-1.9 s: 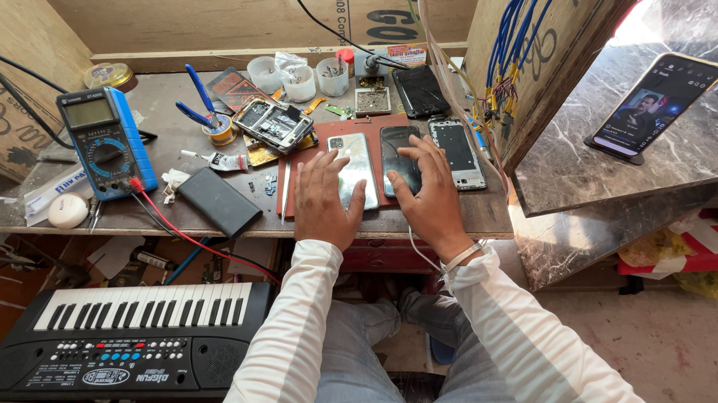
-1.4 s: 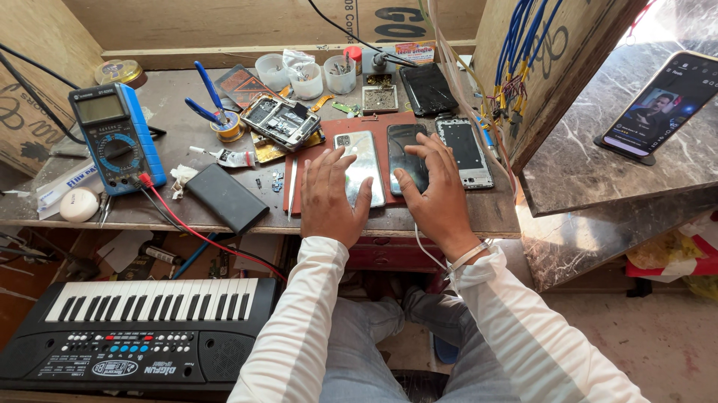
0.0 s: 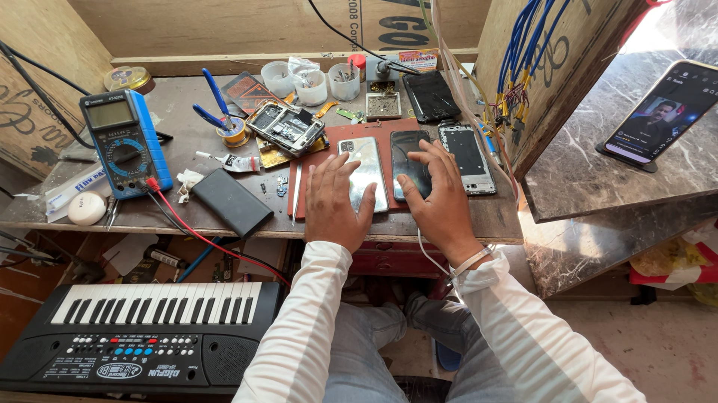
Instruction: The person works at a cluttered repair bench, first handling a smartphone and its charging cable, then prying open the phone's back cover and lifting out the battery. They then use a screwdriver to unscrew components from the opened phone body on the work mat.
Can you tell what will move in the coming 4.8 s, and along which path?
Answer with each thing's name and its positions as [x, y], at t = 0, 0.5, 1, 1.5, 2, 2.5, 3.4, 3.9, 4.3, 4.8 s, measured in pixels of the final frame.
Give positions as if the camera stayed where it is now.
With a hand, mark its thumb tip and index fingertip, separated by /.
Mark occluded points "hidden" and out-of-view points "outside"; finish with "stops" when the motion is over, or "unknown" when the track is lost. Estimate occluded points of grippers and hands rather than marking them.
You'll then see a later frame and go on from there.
silver smartphone: [363, 176] [363, 176] [363, 176] [363, 176] [367, 173] [369, 164] [384, 191] stops
left hand: [373, 186]/[356, 163] [373, 185]/[356, 160] [350, 189]/[344, 166] [370, 208]/[350, 192] [396, 210]/[339, 174] [374, 188]/[361, 182] [376, 192]/[362, 156] [374, 189]/[360, 157] stops
right hand: [401, 178]/[411, 158] [402, 176]/[413, 156] [412, 179]/[418, 164] [420, 184]/[424, 168] [416, 185]/[422, 170] [424, 180]/[429, 160] [395, 212]/[398, 191] [393, 215]/[398, 191] stops

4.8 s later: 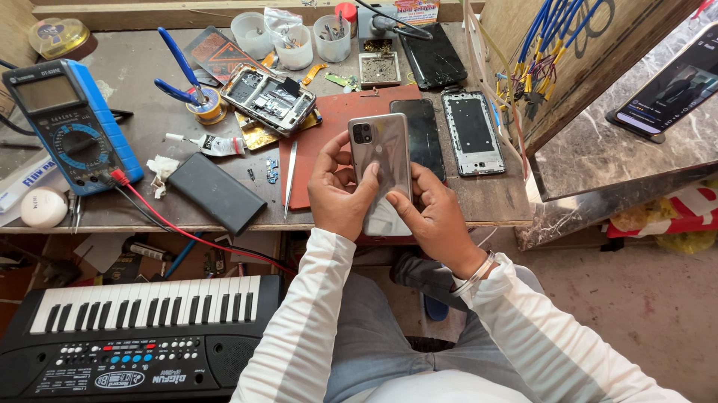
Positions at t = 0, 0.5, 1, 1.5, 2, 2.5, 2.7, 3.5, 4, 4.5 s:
silver smartphone: [380, 174] [380, 174] [383, 160] [279, 180] [284, 180] [288, 179] [295, 176] [336, 156] [339, 160] [345, 162]
small razor blade: [324, 171] [324, 171] [324, 171] [324, 171] [331, 163] [343, 165] [367, 158] [431, 166] stops
left hand: [372, 169]/[351, 135] [369, 169]/[349, 137] [391, 189]/[350, 129] [248, 186]/[281, 144] [250, 187]/[285, 137] [257, 185]/[294, 145] [259, 177]/[306, 140] [337, 171]/[344, 133] [345, 188]/[339, 136] [353, 166]/[340, 145]
right hand: [391, 196]/[393, 167] [390, 196]/[393, 168] [389, 183]/[395, 153] [359, 153]/[350, 138] [333, 168]/[326, 155] [357, 171]/[364, 160] [377, 168]/[373, 137] [434, 172]/[437, 164] stops

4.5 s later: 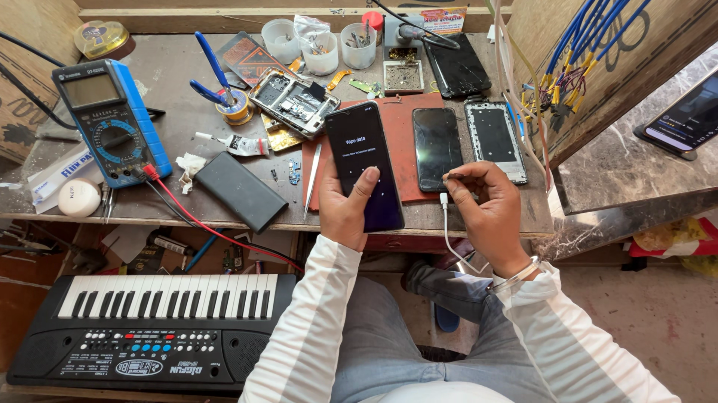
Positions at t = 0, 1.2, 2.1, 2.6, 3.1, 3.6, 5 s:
silver smartphone: [365, 167] [345, 152] [356, 146] stops
small razor blade: [450, 177] [448, 176] [443, 173] [427, 183] [419, 180] [416, 180] [417, 196]
left hand: [373, 171]/[360, 150] [342, 166]/[351, 121] [372, 152]/[378, 143] [361, 150]/[372, 137] [365, 151]/[376, 141] [369, 156]/[380, 142] [360, 151]/[374, 143]
right hand: [451, 184]/[455, 174] [449, 183]/[452, 175] [439, 180]/[446, 160] [423, 188]/[426, 176] [420, 187]/[425, 180] [418, 184]/[421, 182] [423, 186]/[419, 183]

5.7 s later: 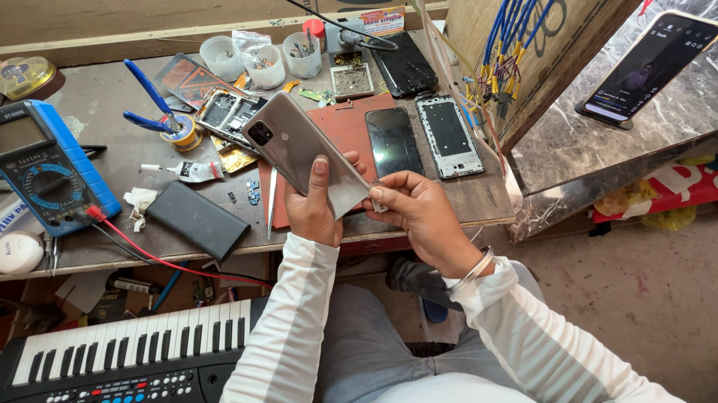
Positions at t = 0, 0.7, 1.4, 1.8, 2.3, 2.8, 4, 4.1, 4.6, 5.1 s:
silver smartphone: [305, 156] [312, 155] [304, 156] [314, 153] [333, 153] [340, 167] [349, 172] [347, 171] [348, 185] [354, 188]
small razor blade: [377, 198] [384, 192] [380, 178] [393, 146] [393, 104] [328, 89] [340, 101] [340, 100] [358, 106] [365, 121]
left hand: [321, 160]/[331, 150] [332, 164]/[334, 150] [308, 162]/[318, 147] [315, 164]/[324, 142] [249, 188]/[350, 135] [319, 172]/[332, 134] [357, 191]/[332, 131] [355, 190]/[332, 131] [337, 194]/[360, 146] [343, 194]/[368, 149]
right hand: [379, 189]/[377, 188] [382, 186]/[393, 159] [378, 187]/[377, 176] [380, 159]/[391, 142] [383, 103]/[398, 82] [351, 108]/[368, 87] [352, 116]/[346, 121] [353, 117]/[345, 121] [371, 128]/[345, 65] [372, 129]/[355, 120]

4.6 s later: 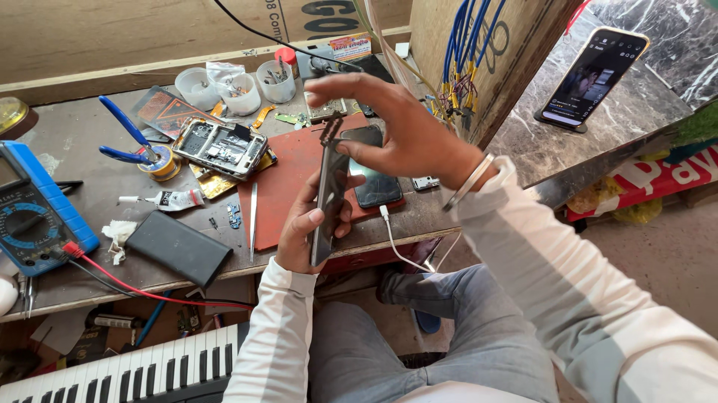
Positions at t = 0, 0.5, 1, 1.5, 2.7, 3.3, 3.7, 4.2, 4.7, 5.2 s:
silver smartphone: [329, 203] [334, 205] [338, 208] [340, 208] [345, 213] [343, 209] [339, 205] [330, 207] stops
small razor blade: [331, 128] [338, 141] [348, 148] [348, 150] [361, 157] [363, 146] [362, 139] [363, 140] [359, 149] [356, 148]
left hand: [318, 212]/[337, 165] [323, 212]/[346, 167] [329, 212]/[352, 168] [330, 212]/[356, 167] [331, 213]/[365, 180] [330, 209]/[363, 176] [322, 206]/[359, 177] [307, 209]/[349, 174] [292, 205]/[351, 189] [291, 205]/[353, 189]
right hand: [345, 147]/[315, 91] [346, 148]/[329, 141] [354, 146]/[366, 128] [353, 148]/[377, 122] [366, 159]/[344, 138] [374, 146]/[364, 127] [369, 145]/[363, 130] [369, 147]/[368, 132] [370, 153]/[363, 144] [366, 154]/[361, 143]

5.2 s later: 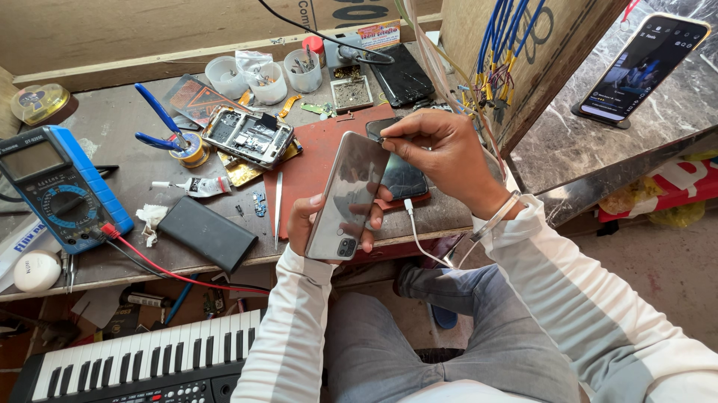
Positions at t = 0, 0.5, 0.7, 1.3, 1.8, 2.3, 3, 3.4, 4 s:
small razor blade: [381, 140] [376, 136] [376, 137] [376, 136] [379, 137] [375, 138] [372, 137] [361, 130] [364, 128]
right hand: [392, 146]/[387, 135] [386, 144]/[382, 133] [386, 143]/[382, 131] [386, 142]/[383, 130] [387, 144]/[384, 131] [386, 144]/[384, 135] [382, 138]/[392, 128] [368, 133]/[382, 124] [368, 138]/[376, 119]

